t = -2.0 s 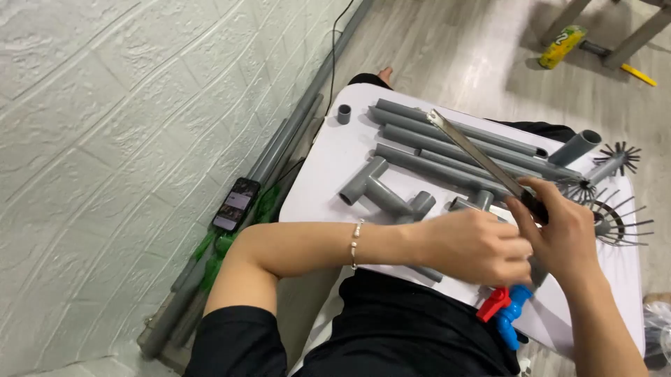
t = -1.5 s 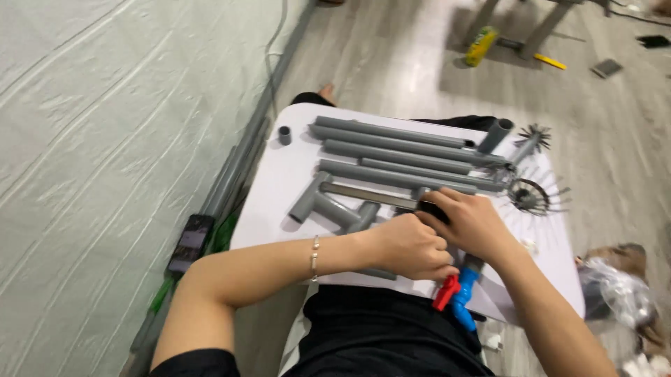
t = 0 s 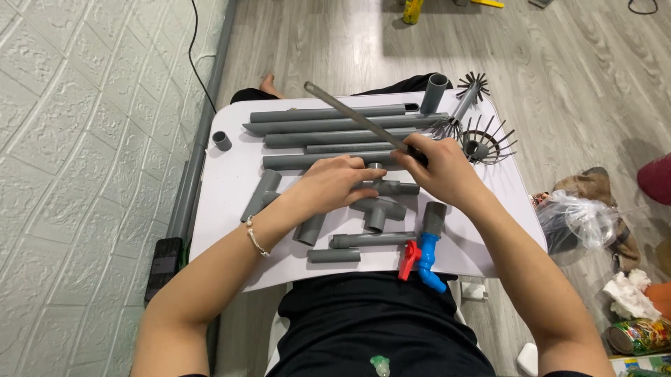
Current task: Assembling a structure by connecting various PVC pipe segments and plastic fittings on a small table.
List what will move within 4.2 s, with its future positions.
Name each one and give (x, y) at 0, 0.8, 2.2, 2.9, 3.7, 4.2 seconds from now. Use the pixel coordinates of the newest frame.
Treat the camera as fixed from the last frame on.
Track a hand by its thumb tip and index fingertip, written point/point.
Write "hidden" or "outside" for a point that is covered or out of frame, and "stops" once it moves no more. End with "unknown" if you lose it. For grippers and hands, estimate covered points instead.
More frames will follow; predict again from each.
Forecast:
hacksaw blade with black handle: (369, 126) (364, 148) hidden hidden (373, 188) (373, 188)
gray PVC tee with short pipe stub: (384, 187) (384, 187) (382, 199) (376, 203) stops
left hand: (376, 194)/(379, 175) (371, 203)/(372, 174) (398, 206)/(385, 189) (388, 215)/(372, 197) stops
right hand: (400, 155)/(405, 154) (391, 168)/(398, 159) (375, 218)/(376, 216) (383, 215)/(382, 217) (392, 197)/(383, 187) (393, 194)/(385, 190)

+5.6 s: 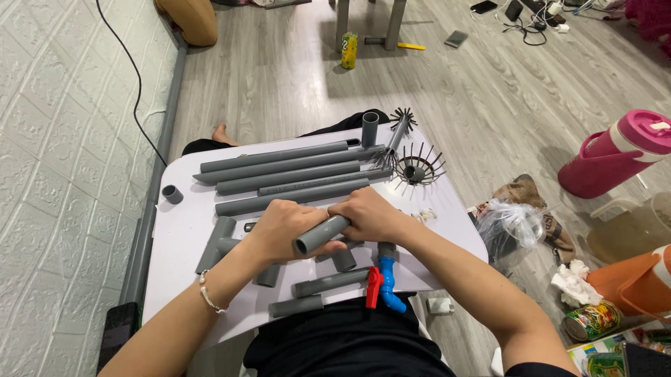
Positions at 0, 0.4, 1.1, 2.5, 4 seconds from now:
gray PVC tee with short pipe stub: (326, 231) (324, 230) (325, 195) (331, 208) (332, 210)
left hand: (343, 244)/(319, 229) (339, 236)/(320, 222) (319, 204)/(292, 195) (329, 222)/(310, 223) (329, 223)/(318, 218)
right hand: (343, 226)/(344, 225) (340, 218)/(332, 212) (329, 211)/(335, 208) (344, 214)/(334, 200) (347, 214)/(336, 201)

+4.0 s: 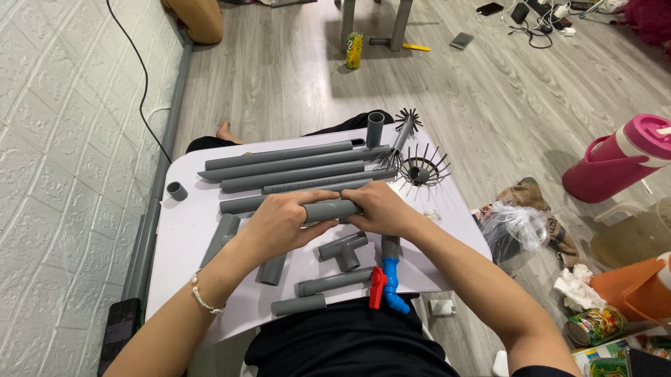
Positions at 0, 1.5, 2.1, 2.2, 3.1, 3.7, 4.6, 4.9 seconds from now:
gray PVC tee with short pipe stub: (335, 209) (293, 184) (293, 187) (294, 182) (277, 171) (289, 184) (277, 178) (272, 173)
long gray PVC pipe: (296, 197) (296, 197) (307, 203) (307, 203) (298, 200) (303, 210) (318, 209) (318, 209)
left hand: (333, 222)/(322, 217) (306, 178)/(274, 204) (295, 172)/(268, 209) (293, 172)/(269, 209) (261, 147)/(266, 191) (288, 163)/(269, 206) (286, 166)/(258, 197) (275, 143)/(254, 194)
right hand: (350, 214)/(339, 200) (354, 197)/(350, 181) (344, 211)/(339, 187) (345, 212)/(340, 189) (352, 207)/(350, 189) (346, 214)/(346, 196) (367, 183)/(361, 176) (361, 190)/(352, 179)

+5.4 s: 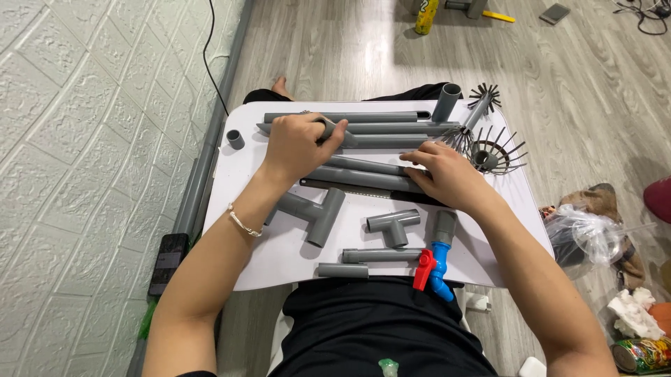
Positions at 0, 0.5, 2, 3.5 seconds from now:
gray PVC tee with short pipe stub: (333, 132) (339, 140) (394, 183) (399, 196)
long gray PVC pipe: (369, 179) (383, 182) stops
thin gray PVC pipe: (386, 169) (385, 169) hidden (407, 172)
left hand: (345, 120)/(312, 151) (350, 134)/(318, 157) (382, 196)/(363, 192) (385, 218)/(372, 210)
right hand: (409, 172)/(404, 161) (404, 171)/(401, 162) (412, 191)/(416, 192) (411, 208)/(432, 211)

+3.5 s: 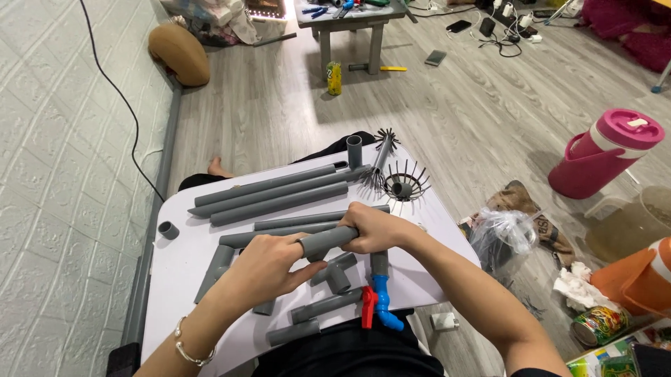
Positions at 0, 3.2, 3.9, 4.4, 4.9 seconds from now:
gray PVC tee with short pipe stub: (329, 241) (296, 196) (319, 212) stops
left hand: (320, 265)/(308, 261) (296, 215)/(276, 226) (314, 247)/(293, 244) (314, 249)/(294, 242) (315, 234)/(289, 236)

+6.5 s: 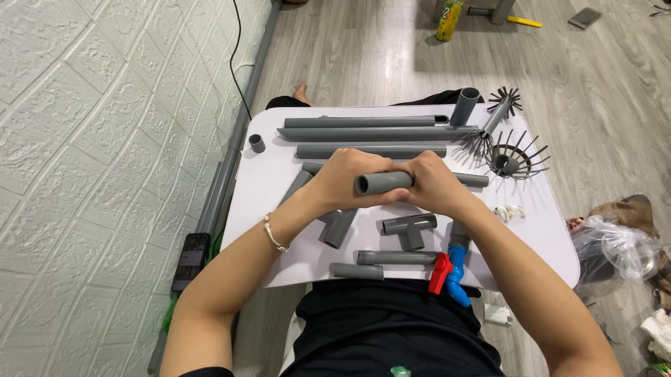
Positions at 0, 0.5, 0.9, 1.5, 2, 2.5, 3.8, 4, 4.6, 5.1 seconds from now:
gray PVC tee with short pipe stub: (386, 182) (386, 183) (383, 181) (376, 153) (363, 155) (354, 136) (385, 143) (380, 149) (351, 129) (362, 168)
wide gray PVC coupling sleeve: (463, 107) (463, 107) (463, 107) (463, 107) (463, 107) (431, 122) (396, 171) (395, 173) (422, 142) (393, 168)
left hand: (406, 191)/(385, 181) (405, 188)/(377, 183) (408, 182)/(378, 181) (394, 152)/(363, 169) (379, 157)/(353, 151) (369, 123)/(355, 154) (360, 117)/(370, 114) (349, 124)/(390, 129) (357, 116)/(344, 115) (382, 132)/(380, 132)
right hand: (389, 188)/(412, 189) (389, 189)/(406, 191) (389, 176)/(399, 177) (412, 154)/(413, 141) (468, 116)/(477, 86) (451, 120)/(461, 123) (393, 178)/(379, 162) (389, 179)/(378, 157) (412, 152)/(408, 125) (383, 177)/(380, 151)

